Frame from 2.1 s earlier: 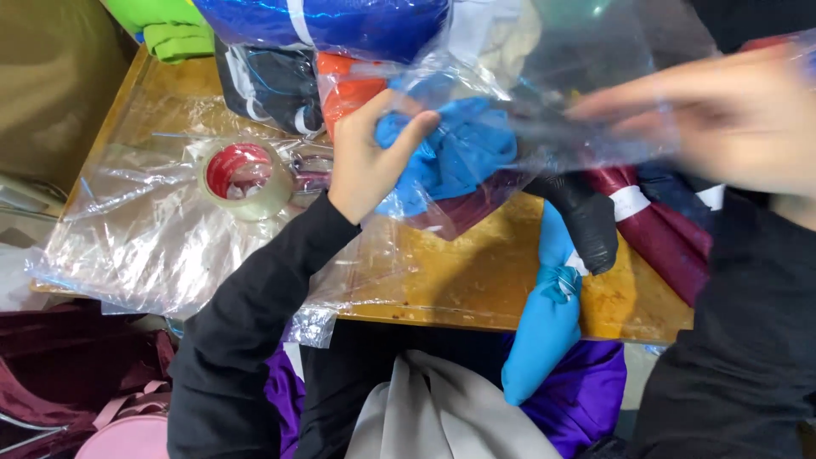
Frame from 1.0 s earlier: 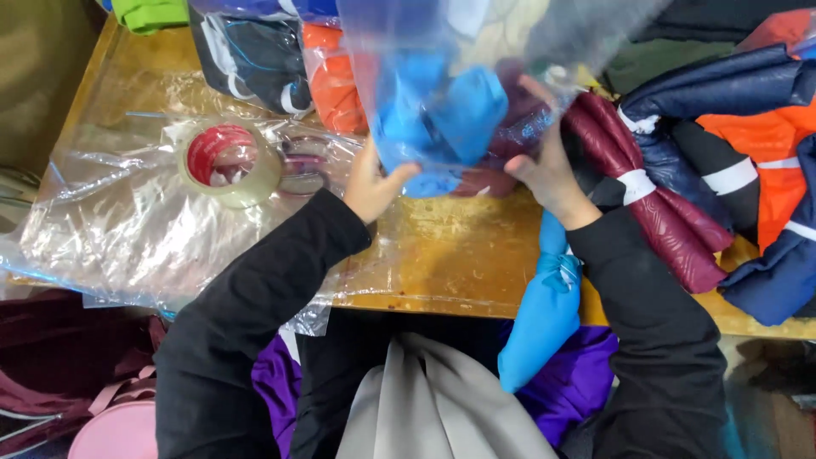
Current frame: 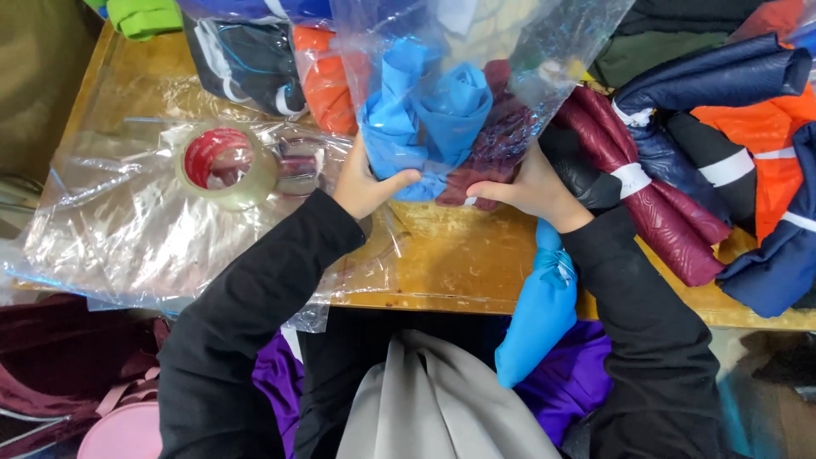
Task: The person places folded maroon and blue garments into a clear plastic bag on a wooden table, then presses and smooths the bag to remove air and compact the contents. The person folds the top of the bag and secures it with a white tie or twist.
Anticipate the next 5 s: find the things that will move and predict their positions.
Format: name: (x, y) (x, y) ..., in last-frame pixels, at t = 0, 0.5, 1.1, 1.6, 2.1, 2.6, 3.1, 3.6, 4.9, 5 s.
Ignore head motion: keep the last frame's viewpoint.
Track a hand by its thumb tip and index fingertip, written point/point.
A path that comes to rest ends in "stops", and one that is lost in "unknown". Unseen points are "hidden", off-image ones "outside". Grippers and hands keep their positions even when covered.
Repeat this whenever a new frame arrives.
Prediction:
clear plastic bag of blue and maroon garments: (453, 120) (453, 119) (455, 118) (507, 140) (560, 115) (490, 188) (485, 197) (477, 197) stops
left hand: (420, 178)/(384, 111) (423, 175)/(388, 109) (430, 198)/(381, 103) (441, 173)/(437, 91) (514, 124)/(555, 42) (456, 156)/(470, 108) (419, 160)/(429, 127) (408, 161)/(425, 131) stops
right hand: (469, 188)/(489, 118) (471, 186)/(487, 124) (481, 166)/(486, 116) (640, 89)/(570, 81) outside/(794, 98) (597, 221)/(557, 214) (560, 235)/(528, 237) (498, 229)/(482, 215) (468, 221)/(466, 212) (469, 220)/(474, 213)

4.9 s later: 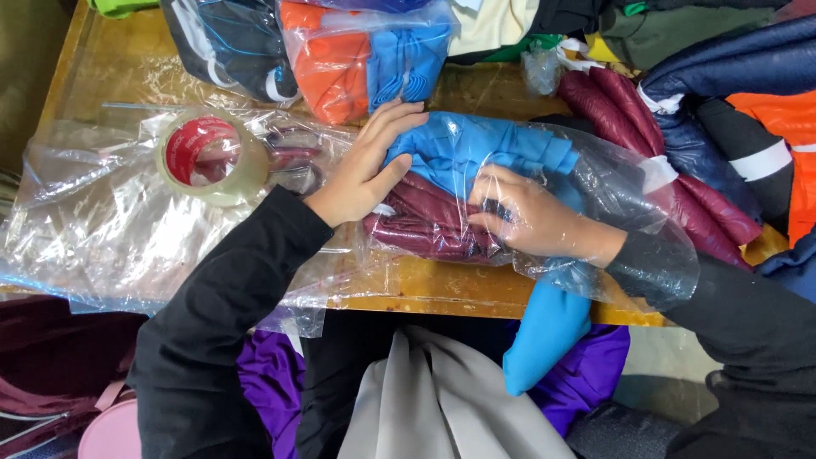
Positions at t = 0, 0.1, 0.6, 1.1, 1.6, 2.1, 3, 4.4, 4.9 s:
clear plastic bag of blue and maroon garments: (485, 189) (484, 189) (484, 185) (491, 190) (488, 189) (487, 188) (483, 192) (480, 204) (471, 202)
left hand: (407, 153)/(427, 118) (408, 154)/(426, 117) (407, 155)/(424, 118) (444, 275)/(461, 149) (449, 260)/(462, 155) (421, 173)/(381, 121) (418, 186)/(386, 127) (414, 149)/(402, 122) (402, 143)/(380, 106)
right hand: (474, 218)/(471, 208) (474, 217)/(480, 209) (486, 204)/(494, 209) (499, 271)/(479, 180) (475, 234)/(458, 194) (508, 209)/(487, 161) (470, 185)/(448, 174) (436, 220)/(403, 171) (484, 232)/(455, 178)

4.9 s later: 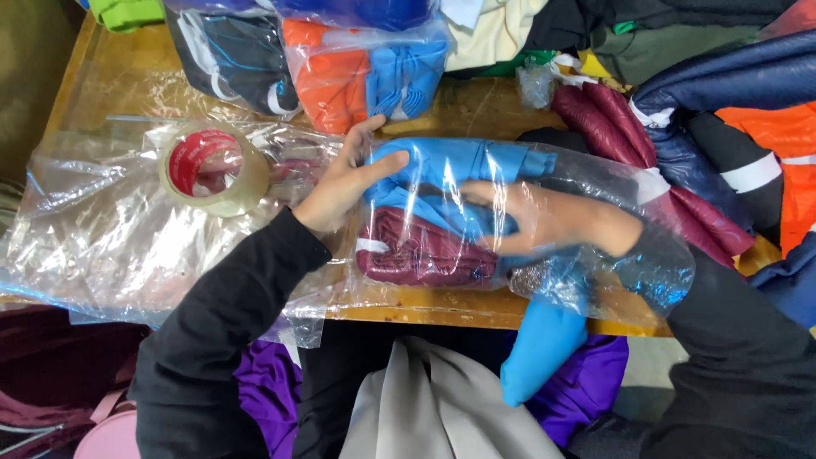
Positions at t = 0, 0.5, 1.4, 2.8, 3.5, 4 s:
clear plastic bag of blue and maroon garments: (469, 212) (468, 212) (470, 213) (469, 222) (467, 232) (469, 217)
left hand: (402, 154)/(381, 117) (406, 160)/(385, 112) (407, 165)/(385, 114) (455, 150)/(432, 169) (464, 161)/(443, 176) (460, 202)/(446, 160)
right hand: (483, 241)/(454, 188) (495, 243)/(463, 152) (453, 213)/(445, 148) (466, 198)/(442, 170) (457, 209)/(442, 173) (463, 215)/(440, 152)

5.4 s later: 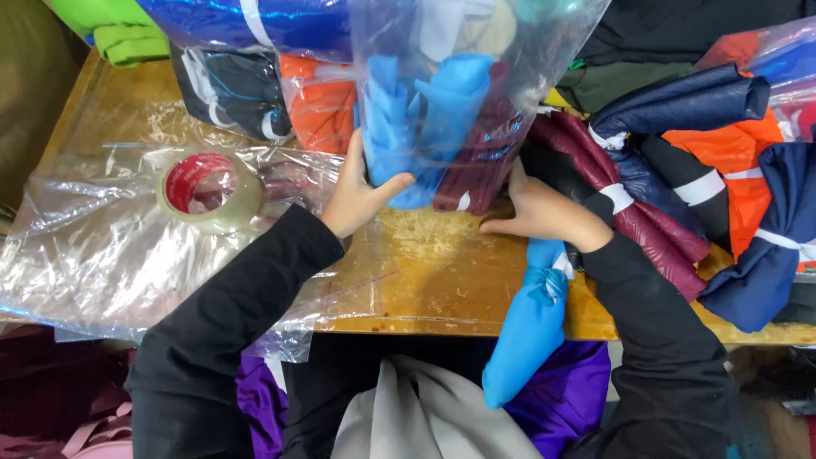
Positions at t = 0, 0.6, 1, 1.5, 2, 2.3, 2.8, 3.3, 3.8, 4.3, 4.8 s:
clear plastic bag of blue and maroon garments: (446, 117) (508, 157) (543, 121) (476, 95) (478, 108) (483, 105) (482, 108) (470, 114) (464, 113) (461, 119) (458, 116)
left hand: (415, 178)/(384, 119) (445, 186)/(421, 107) (534, 205)/(484, 121) (487, 188)/(433, 86) (504, 128)/(462, 64) (523, 93)/outside (494, 31)/(511, 1) (460, 188)/(402, 115) (456, 195)/(422, 117) (452, 214)/(425, 122) (444, 207)/(421, 123)
right hand: (474, 229)/(498, 146) (499, 255)/(496, 227) (504, 190)/(587, 153) (438, 190)/(444, 129) (438, 196)/(477, 121) (437, 200)/(470, 130) (436, 200)/(464, 131) (435, 214)/(472, 131) (441, 206)/(476, 124) (447, 193)/(483, 124) (442, 213)/(449, 207)

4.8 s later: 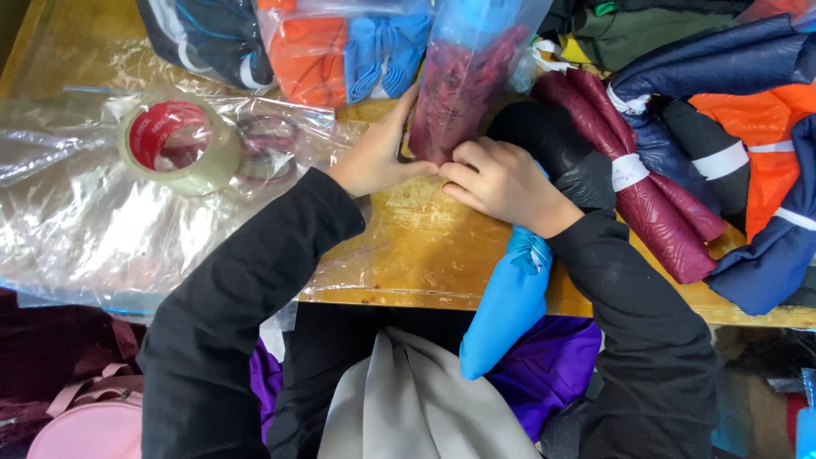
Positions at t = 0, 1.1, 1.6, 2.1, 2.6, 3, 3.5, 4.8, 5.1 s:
clear plastic bag of blue and maroon garments: (467, 66) (474, 62) (475, 69) (477, 53) (480, 52) (492, 54) (485, 49) (477, 67) (472, 68)
left hand: (445, 171)/(424, 73) (434, 199)/(427, 90) (440, 170)/(428, 86) (444, 176)/(427, 86) (426, 153)/(418, 87) (457, 178)/(437, 87) (446, 165)/(430, 81) (446, 169)/(429, 89) (440, 171)/(425, 85)
right hand: (443, 178)/(451, 172) (443, 173)/(457, 181) (440, 175)/(465, 164) (448, 166)/(461, 160) (383, 187)/(375, 173) (205, 138)/(210, 113) (199, 119)/(205, 117) (454, 183)/(455, 184) (448, 191)/(445, 184)

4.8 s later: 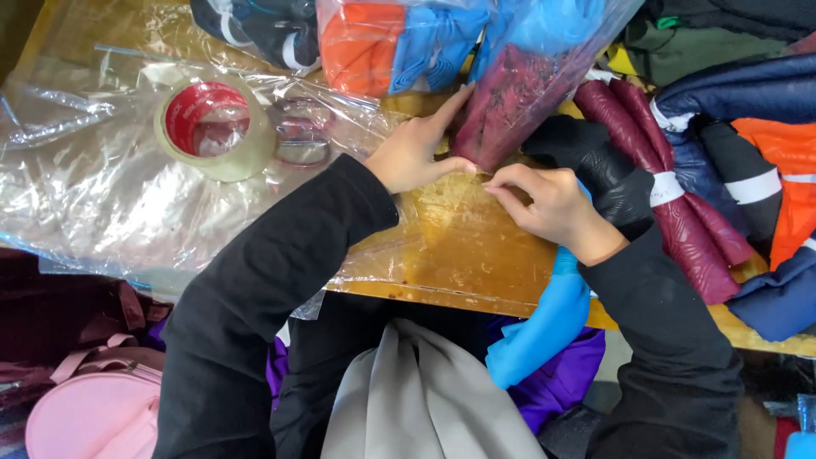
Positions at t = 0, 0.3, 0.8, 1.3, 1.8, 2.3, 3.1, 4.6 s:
clear plastic bag of blue and maroon garments: (525, 70) (525, 71) (527, 70) (528, 68) (534, 67) (541, 68) (596, 91) (544, 85)
left hand: (481, 170)/(473, 88) (480, 173)/(472, 84) (481, 169)/(475, 87) (482, 175)/(473, 83) (484, 171)/(475, 83) (479, 173)/(479, 87) (469, 138)/(471, 84) (485, 192)/(465, 92)
right hand: (491, 186)/(493, 187) (483, 193)/(481, 187) (480, 178)/(486, 178) (481, 173)/(497, 179) (486, 168)/(529, 161) (552, 134)/(538, 164) (607, 177)/(594, 153) (491, 189)/(524, 111)

